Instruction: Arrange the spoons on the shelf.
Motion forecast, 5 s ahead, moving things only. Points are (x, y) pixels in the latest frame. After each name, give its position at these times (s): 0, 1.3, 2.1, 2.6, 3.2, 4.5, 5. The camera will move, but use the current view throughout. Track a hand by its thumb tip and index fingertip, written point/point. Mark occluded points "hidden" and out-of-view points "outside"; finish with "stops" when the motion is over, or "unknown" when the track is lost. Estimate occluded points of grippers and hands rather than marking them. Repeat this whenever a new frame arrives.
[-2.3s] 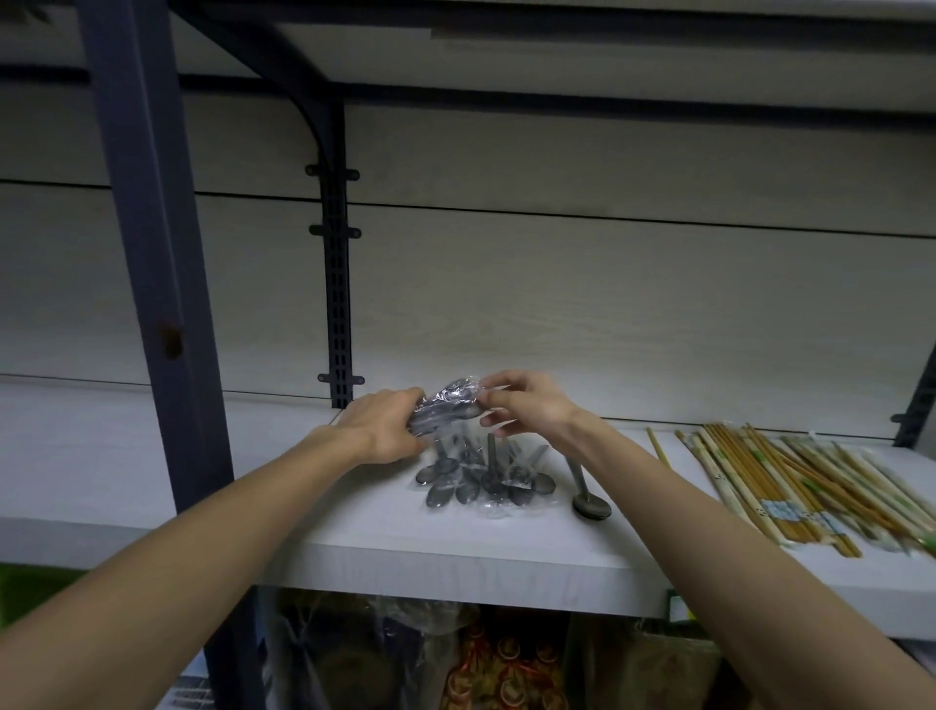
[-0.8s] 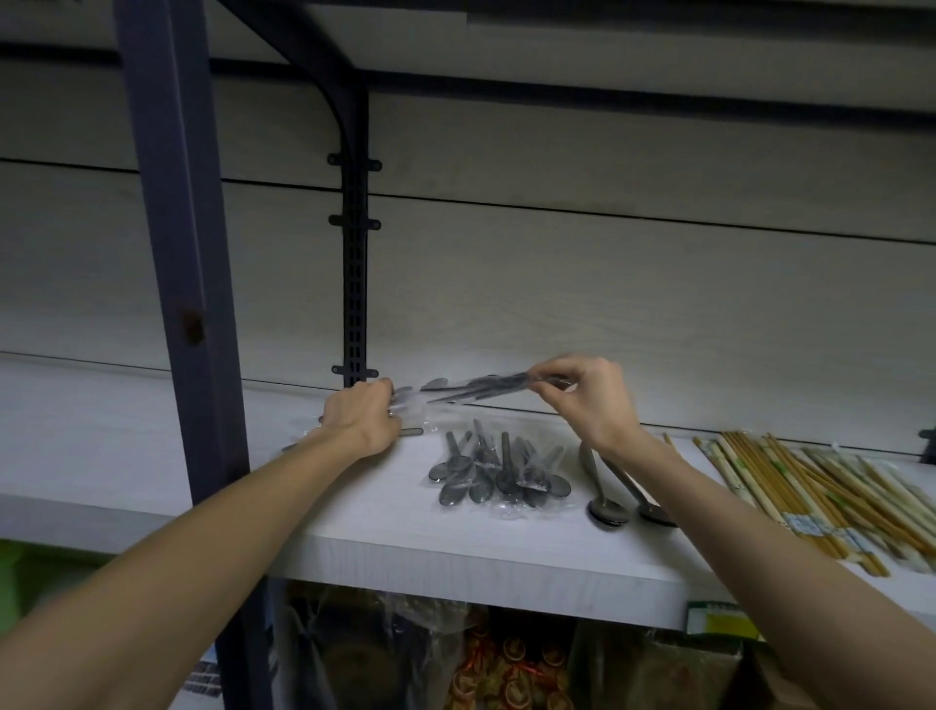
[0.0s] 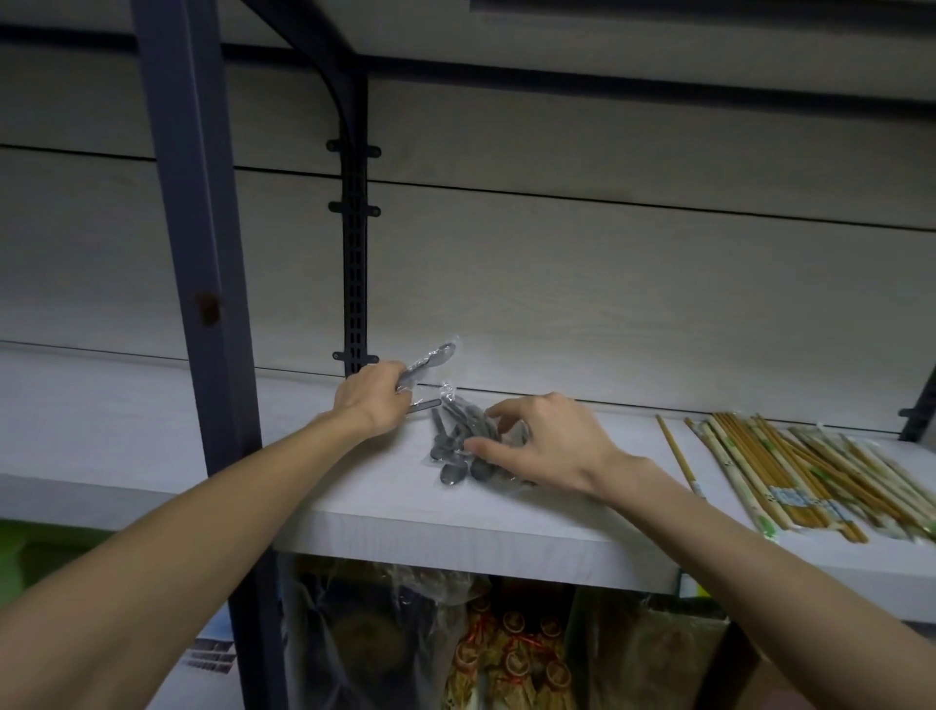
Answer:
small bundle of plastic-wrapped spoons: (415, 378) (419, 366) (414, 365) (408, 355) (384, 350) (409, 388) (392, 384)
left hand: (400, 387)/(399, 391) (425, 368)/(426, 363) (426, 362)/(425, 359) (423, 348)/(420, 346) (398, 338)/(391, 336) (439, 360)/(430, 362) (421, 355)/(411, 356)
right hand: (467, 443)/(487, 424) (490, 473)/(499, 456) (521, 433)/(523, 441) (549, 403)/(532, 406) (459, 392)/(441, 337) (518, 404)/(493, 421) (476, 424)/(463, 428)

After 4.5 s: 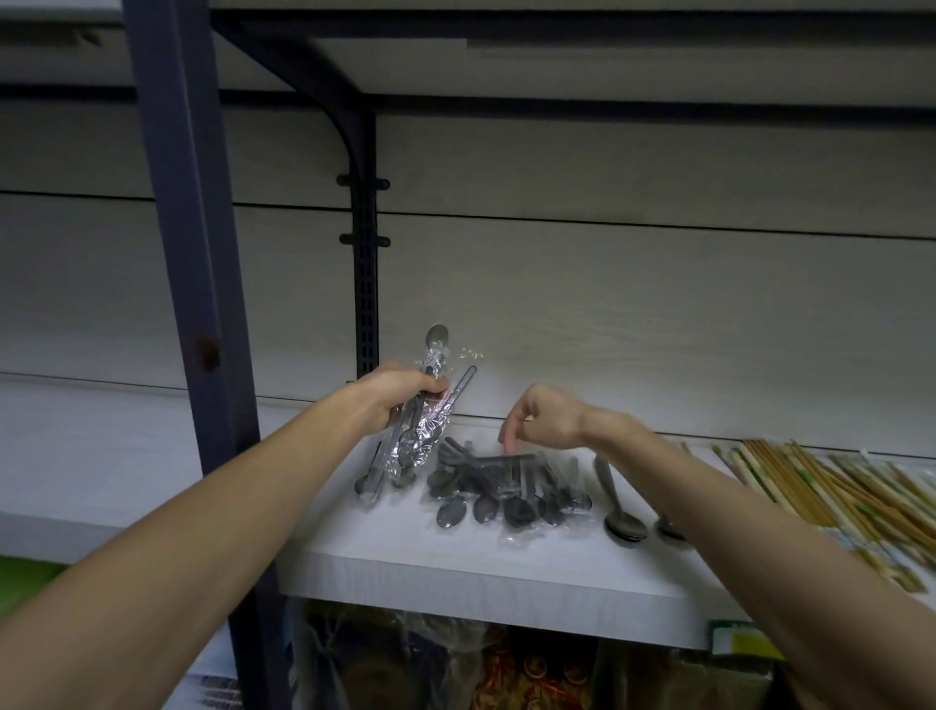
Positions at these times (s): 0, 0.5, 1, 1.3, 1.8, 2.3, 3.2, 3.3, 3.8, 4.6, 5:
small bundle of plastic-wrapped spoons: (420, 419) (403, 415) (394, 410) (407, 415) (429, 427) (437, 432) (431, 442) (410, 441) (390, 421) (404, 410) hidden
left hand: (450, 389)/(441, 392) (432, 385)/(423, 386) (414, 379)/(411, 379) (431, 385)/(427, 386) (458, 403)/(460, 408) (458, 410)/(467, 421) (460, 425)/(476, 447) (459, 411)/(472, 432) (408, 381)/(419, 388) (424, 334)/(445, 369) (453, 347)/(459, 374)
right hand: (532, 435)/(506, 453) (488, 456)/(475, 460) (455, 441)/(448, 447) (470, 433)/(441, 431) (518, 373)/(519, 390) (492, 375)/(496, 395) (499, 376)/(494, 382) (512, 358)/(509, 362) (474, 449)/(472, 446) (469, 405)/(470, 415) (523, 433)/(520, 438)

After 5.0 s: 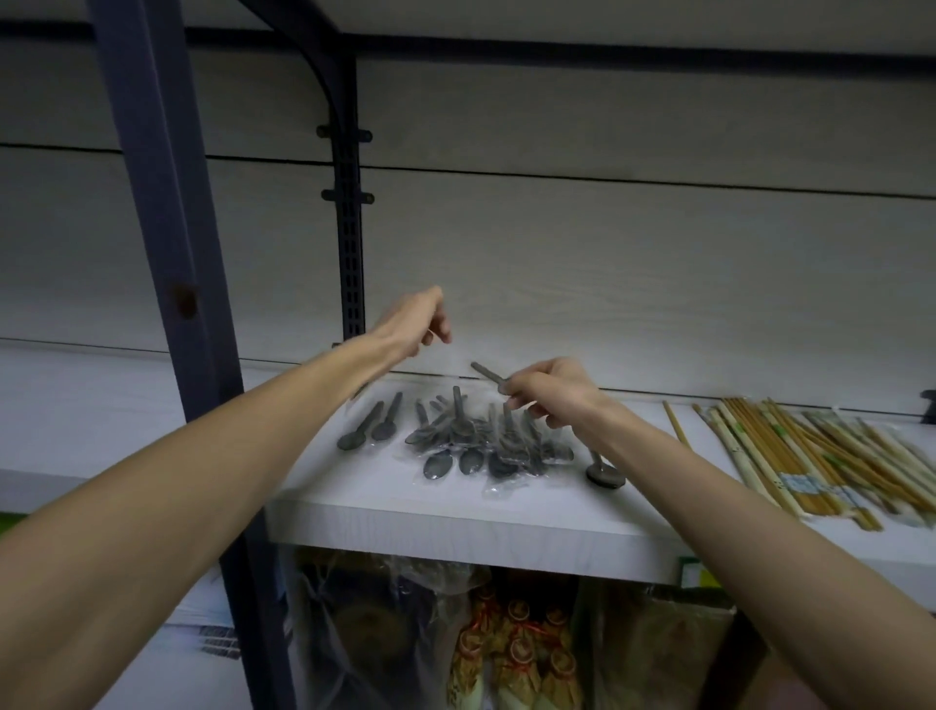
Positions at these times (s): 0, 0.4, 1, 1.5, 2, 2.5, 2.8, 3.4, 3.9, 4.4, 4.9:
bunch of plastic-wrapped spoons: (486, 441) (486, 441) (486, 441) (486, 441) (467, 437) (465, 425) (475, 419) (468, 420) (478, 376) (466, 382) (443, 384)
left hand: (438, 304)/(444, 331) (449, 400)/(444, 419) (402, 366)/(408, 389) (416, 386)/(388, 381) (459, 390)/(437, 433) (451, 368)/(470, 399) (449, 399)/(476, 391) (477, 387)/(484, 403) (489, 386)/(469, 366) (469, 355)/(467, 348) (461, 345)/(452, 342)
right hand: (508, 389)/(504, 395) (512, 408)/(512, 425) (536, 403)/(576, 415) (491, 392)/(525, 403) (462, 420)/(495, 429) (463, 427)/(473, 432) (471, 427)/(473, 427) (474, 417)/(462, 410) (482, 402)/(483, 365) (469, 405)/(477, 373) (451, 389)/(467, 365)

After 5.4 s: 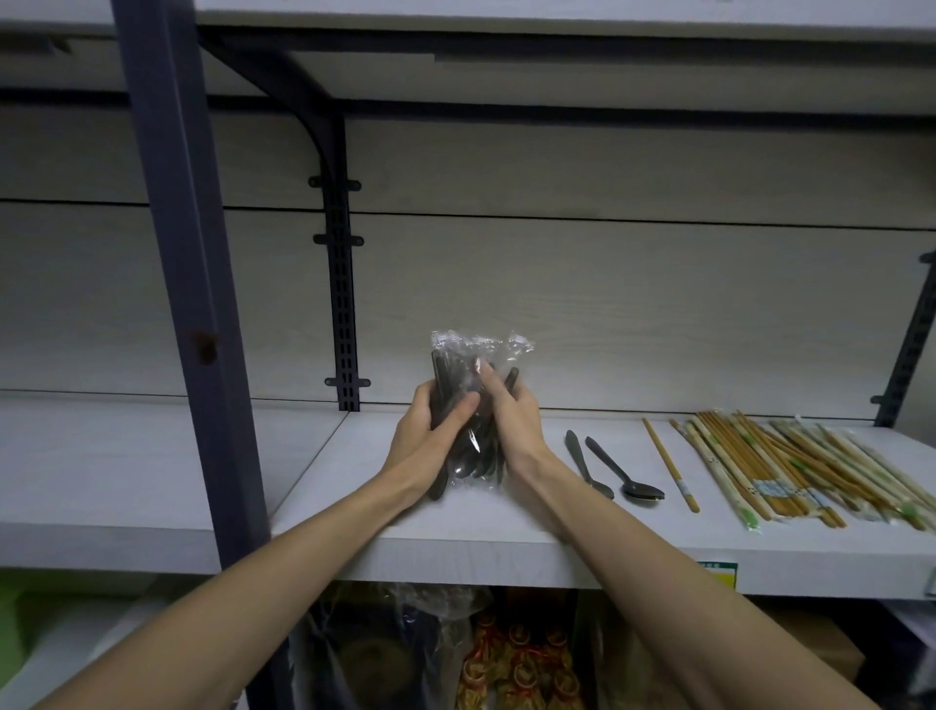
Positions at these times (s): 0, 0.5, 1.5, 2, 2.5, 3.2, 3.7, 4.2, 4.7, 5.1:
bunch of plastic-wrapped spoons: (471, 410) (469, 410) (474, 419) (456, 403) (460, 423) (476, 419) (479, 407) (455, 440) (456, 469) (449, 464)
left hand: (482, 396)/(460, 384) (452, 356)/(465, 390) (488, 421)/(473, 413) (480, 428)/(476, 400) (487, 459)/(483, 442) (503, 485)/(493, 438) (500, 479)/(489, 450) (477, 458)/(460, 464) (457, 421)/(405, 421) (430, 441)/(428, 447)
right hand: (474, 367)/(470, 376) (498, 344)/(461, 366) (473, 362)/(467, 388) (461, 337)/(449, 364) (433, 384)/(450, 368) (450, 381)/(462, 372) (456, 352)/(467, 358) (444, 395)/(439, 411) (467, 397)/(475, 411) (476, 439)/(491, 422)

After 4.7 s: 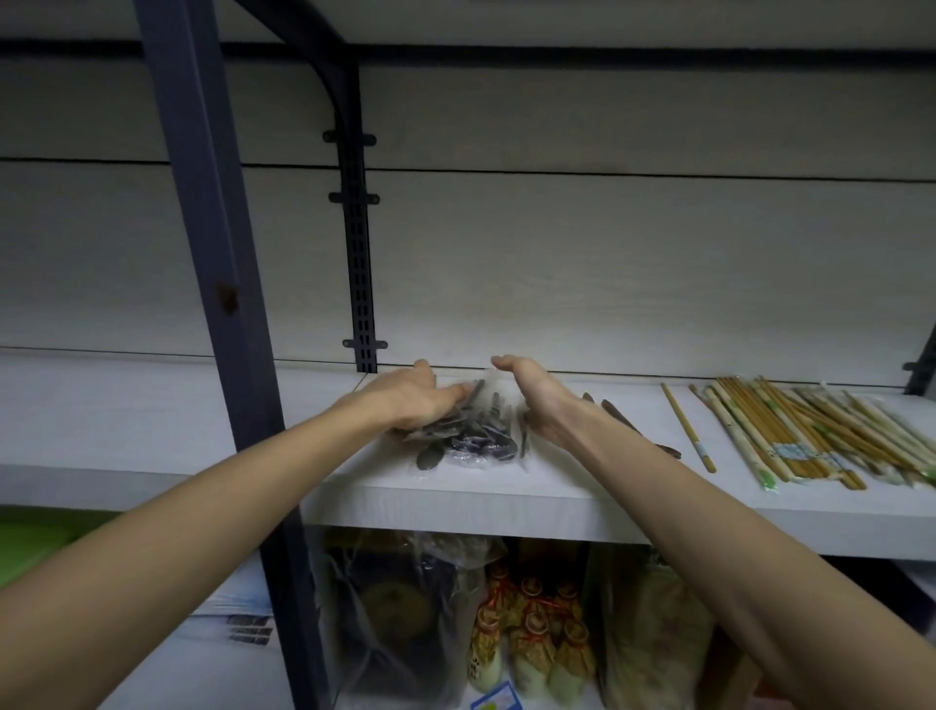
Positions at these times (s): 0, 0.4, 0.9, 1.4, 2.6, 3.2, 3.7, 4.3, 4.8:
bunch of plastic-wrapped spoons: (472, 427) (465, 424) (459, 433) (460, 437) (452, 437) (462, 438) (457, 435) stops
left hand: (473, 380)/(422, 380) (446, 400)/(445, 406) (444, 412)/(433, 416) (464, 395)/(449, 392) (444, 405)/(422, 368) (454, 407)/(456, 394) (450, 413)/(438, 420) (445, 405)/(444, 394) (449, 417)/(450, 397)
right hand: (483, 357)/(492, 372) (492, 398)/(507, 383) (475, 410)/(484, 417) (464, 406)/(484, 430) (480, 404)/(482, 402) (485, 405)/(490, 426) (478, 404)/(490, 422) (465, 409)/(474, 413) (475, 413)/(479, 425)

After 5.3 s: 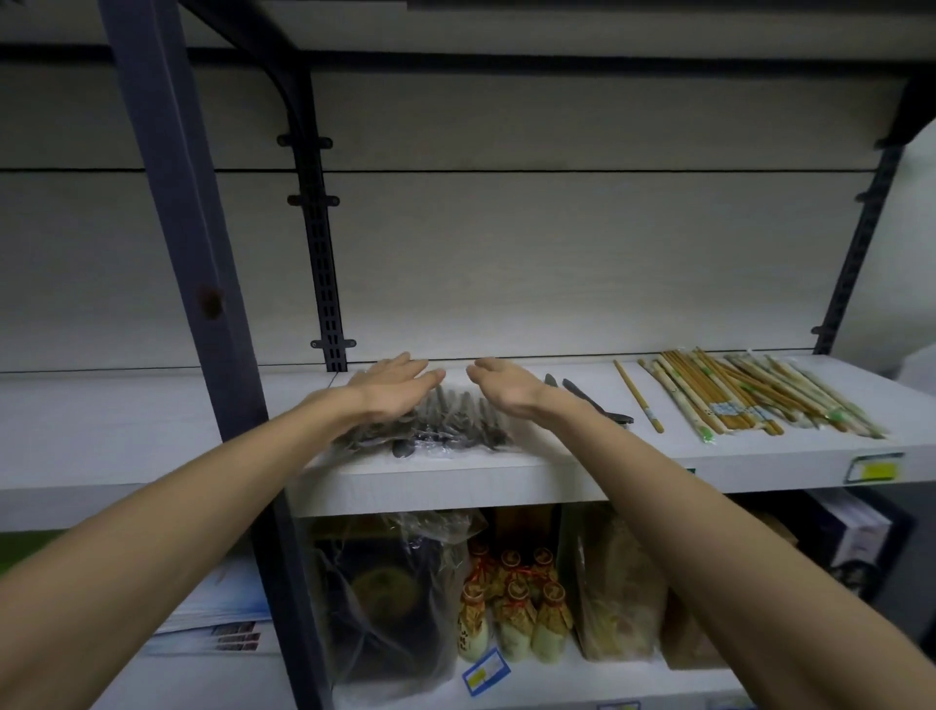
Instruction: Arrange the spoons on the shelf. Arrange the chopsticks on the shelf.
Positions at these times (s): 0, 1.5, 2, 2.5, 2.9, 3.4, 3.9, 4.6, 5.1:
large metal spoon: (551, 382) (637, 405) (620, 410) (617, 413) (655, 403) (699, 390) stops
large dark metal spoon: (597, 405) (613, 415) (614, 425) (606, 426) (644, 410) (695, 389) stops
bunch of wrapped wooden chopsticks: (746, 392) (746, 392) (746, 392) (746, 392) (746, 392) (705, 393) (698, 393) (700, 395) (692, 396)
left hand: (446, 366)/(427, 356) (565, 412)/(544, 444) (574, 421)/(558, 449) (578, 425)/(559, 451) (664, 404)/(643, 393) (697, 398)/(672, 401) (703, 389)/(681, 394) (696, 391)/(690, 399) (691, 375)/(690, 385)
right hand: (472, 368)/(479, 363) (595, 426)/(614, 430) (594, 425)/(610, 432) (603, 416)/(602, 426) (752, 403)/(742, 410) (742, 392)/(748, 395) (726, 384)/(738, 373) (730, 387)/(745, 383) (715, 381)/(739, 381)

